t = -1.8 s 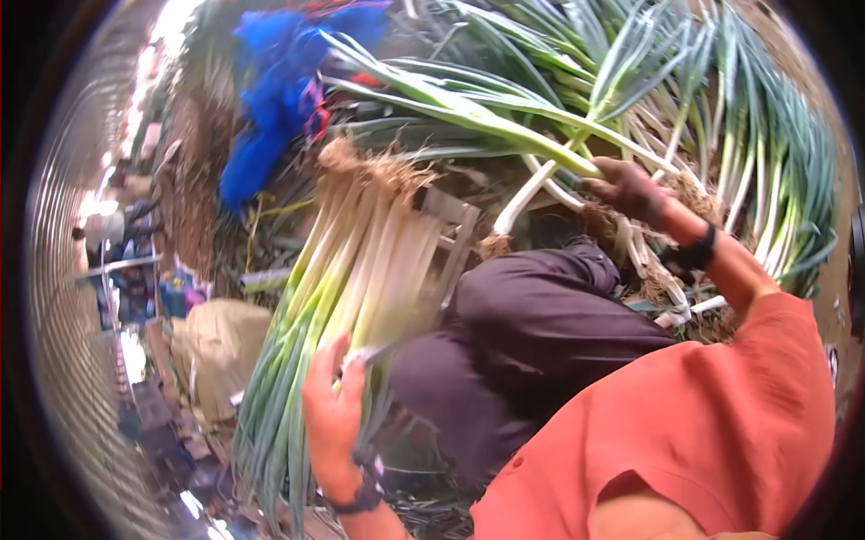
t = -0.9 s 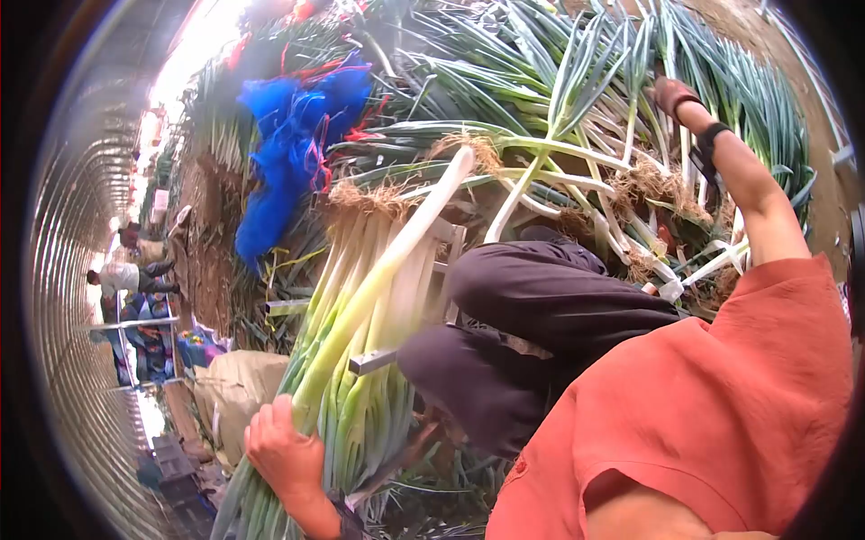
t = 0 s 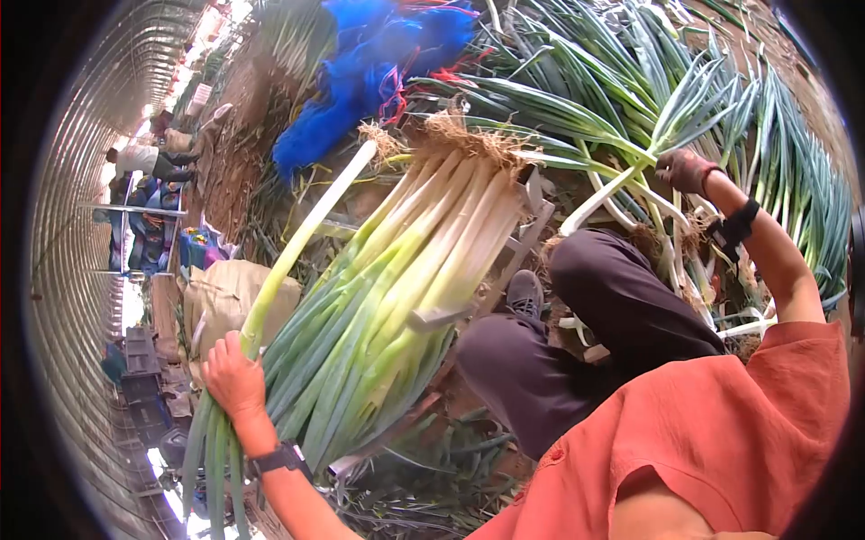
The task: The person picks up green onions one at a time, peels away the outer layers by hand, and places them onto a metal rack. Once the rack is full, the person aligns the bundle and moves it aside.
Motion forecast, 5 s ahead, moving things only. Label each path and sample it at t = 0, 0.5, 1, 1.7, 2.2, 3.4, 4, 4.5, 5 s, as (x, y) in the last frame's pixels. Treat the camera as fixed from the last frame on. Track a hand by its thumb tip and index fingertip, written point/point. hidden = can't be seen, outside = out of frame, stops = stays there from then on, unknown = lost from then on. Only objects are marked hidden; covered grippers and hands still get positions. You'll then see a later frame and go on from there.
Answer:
green onion: (286, 259) (362, 245) (360, 242) (374, 240) (375, 255) (360, 238) stops
green onion: (615, 140) (615, 140) (615, 140) hidden hidden hidden (623, 140) (627, 146) (661, 147)
left hand: (250, 351)/(236, 341) (320, 282)/(304, 274) (317, 282)/(313, 277) (324, 282)/(321, 275) (327, 284)/(322, 271) (295, 304)/(286, 297) (345, 307)/(337, 312) (343, 307)/(335, 308) (340, 304)/(333, 305)
right hand: (661, 172)/(660, 167) (612, 173)/(614, 172) (468, 142)/(457, 141) (439, 154)/(434, 152) (414, 168)/(411, 167) (421, 119)/(406, 117) (654, 170)/(650, 163) (649, 169)/(658, 172) (660, 186)/(657, 174)

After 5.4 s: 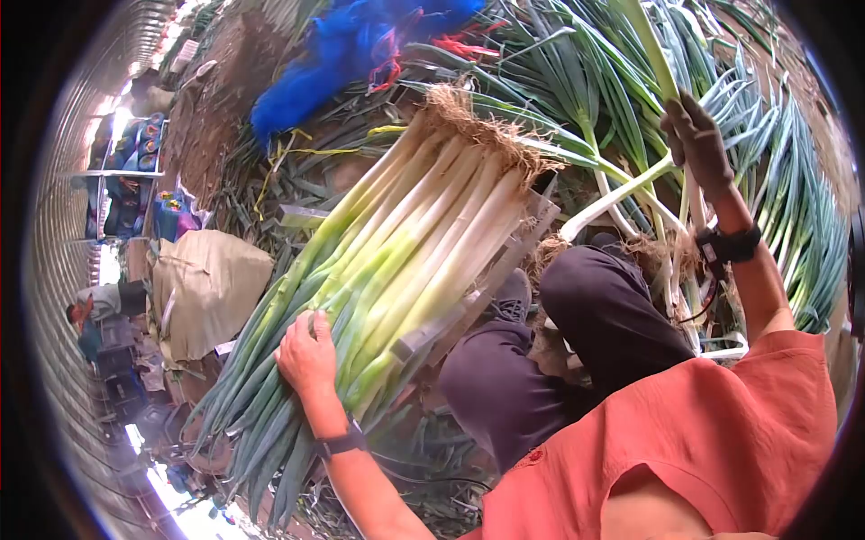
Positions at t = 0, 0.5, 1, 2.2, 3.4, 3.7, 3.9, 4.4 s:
green onion: (662, 74) (329, 221) (337, 223) (337, 223) (337, 223) hidden hidden hidden
green onion: (655, 171) (655, 171) (655, 171) (655, 171) (607, 21) (279, 212) (319, 253) (326, 247)
left hand: (321, 316)/(308, 316) (319, 319)/(307, 319) (286, 310)/(263, 291) (301, 312)/(299, 305) stops
right hand: (670, 106)/(661, 96) (334, 203)/(320, 206) (375, 230)/(361, 226) (593, 174)/(585, 171) outside (269, 219)/(270, 219) (325, 258)/(320, 252) (334, 255)/(330, 245)

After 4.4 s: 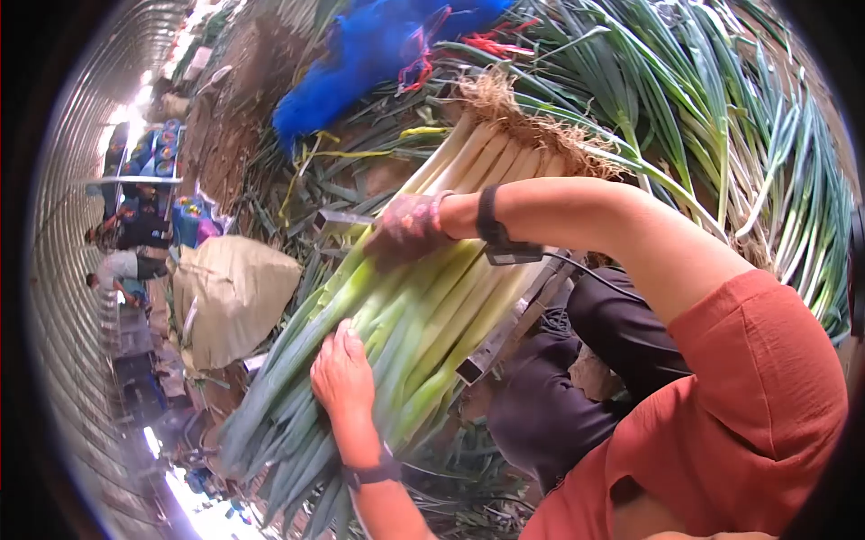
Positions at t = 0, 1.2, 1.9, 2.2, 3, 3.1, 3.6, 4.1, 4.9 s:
green onion: (368, 256) (379, 232) (380, 236) (380, 236) (380, 236) (380, 236) hidden hidden hidden
green onion: (649, 171) (649, 171) (654, 183) (650, 168) (313, 51) (295, 182) (376, 235) (365, 254) (382, 239)
left hand: (350, 337)/(343, 327) (336, 327)/(329, 318) (324, 324)/(315, 317) (328, 325)/(321, 319) (334, 328)/(324, 324) (334, 328)/(324, 324) (334, 328)/(326, 321) (301, 298)/(282, 287) (333, 296)/(315, 309)
right hand: (385, 268)/(378, 256) (455, 156)/(448, 165) (695, 221)/(702, 210) (702, 209)/(701, 221) (414, 43)/(410, 51) (354, 154)/(386, 158) (411, 170)/(395, 173) (415, 193)/(403, 193) (458, 147)/(456, 151)

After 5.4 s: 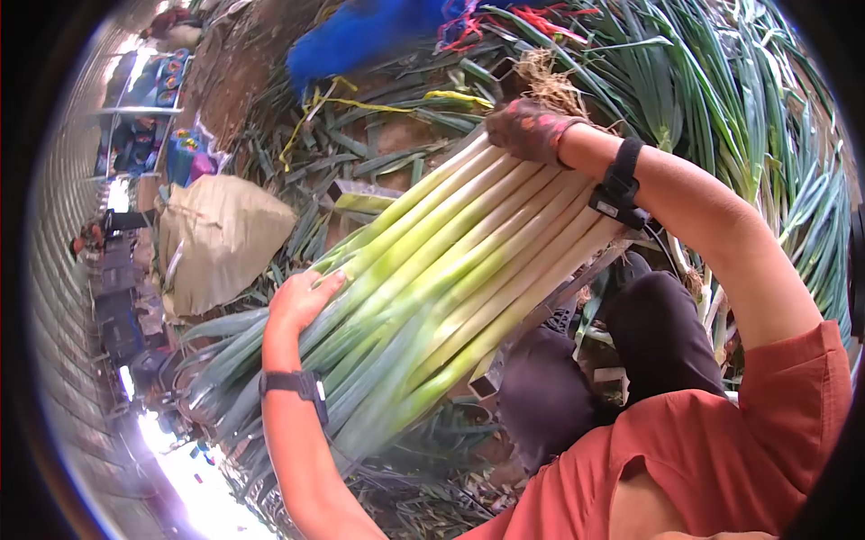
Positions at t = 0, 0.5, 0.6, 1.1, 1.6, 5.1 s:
green onion: (392, 223) (368, 232) (368, 233) (377, 229) (396, 207) hidden
left hand: (343, 279)/(323, 286) (256, 329)/(258, 341) (255, 342)/(263, 347) (257, 331)/(258, 338) (247, 329)/(250, 336) unknown
right hand: (511, 135)/(508, 135) (494, 138)/(495, 134) (493, 138)/(495, 134) (499, 135)/(497, 136) (519, 134)/(514, 127) unknown

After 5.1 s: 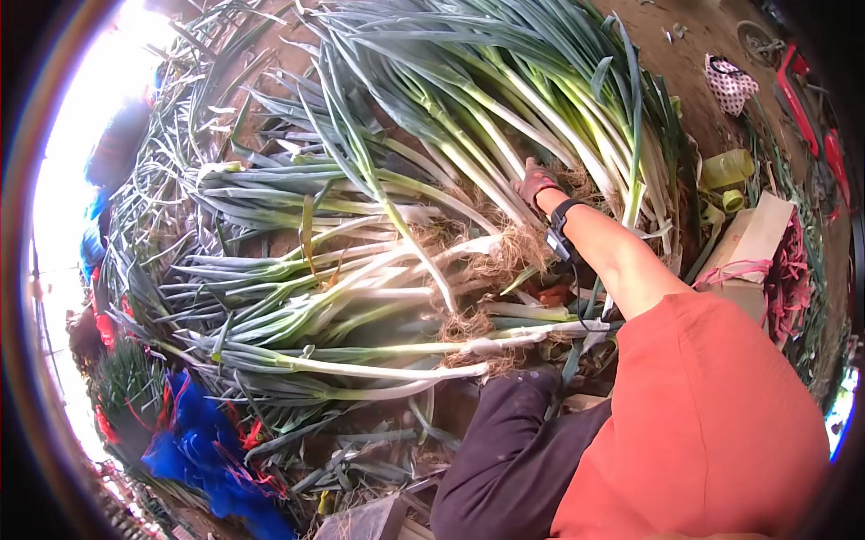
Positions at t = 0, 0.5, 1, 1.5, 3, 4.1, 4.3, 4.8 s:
green onion: hidden (401, 228) (399, 256) (399, 256) hidden hidden hidden hidden
green onion: (459, 157) (459, 157) (459, 157) (478, 221) outside outside outside outside
green onion: hidden hidden hidden hidden (431, 263) (391, 428) (381, 495) hidden

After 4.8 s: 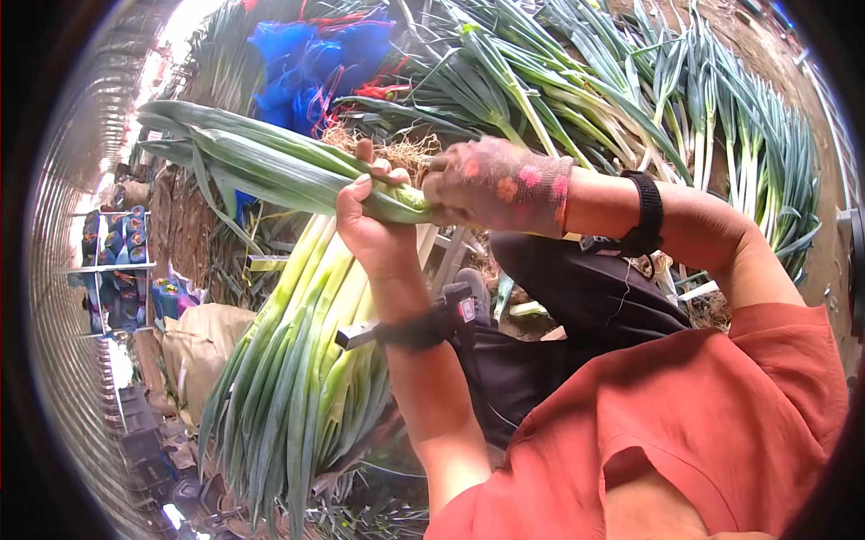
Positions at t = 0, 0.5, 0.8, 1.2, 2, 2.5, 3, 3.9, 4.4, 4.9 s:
green onion: (412, 205) (438, 199) (416, 197) (424, 207) (417, 216) (424, 217) (417, 243) (451, 210) (445, 197) (231, 261)
left hand: (363, 184)/(341, 147) (360, 171)/(344, 154) (327, 192)/(309, 168) (331, 199)/(298, 162) (340, 210)/(300, 156) (327, 201)/(308, 151) (334, 262)/(289, 210) (382, 176)/(356, 139) (364, 178)/(343, 143) (138, 378)/(130, 332)
right hand: (442, 213)/(441, 197) (592, 264)/(588, 257) (718, 235)/(718, 234) (628, 149)/(621, 133) (557, 182)/(554, 201) (559, 213)/(546, 216) (583, 173)/(581, 173) (609, 175)/(602, 179) (625, 191)/(622, 166) (355, 164)/(328, 142)

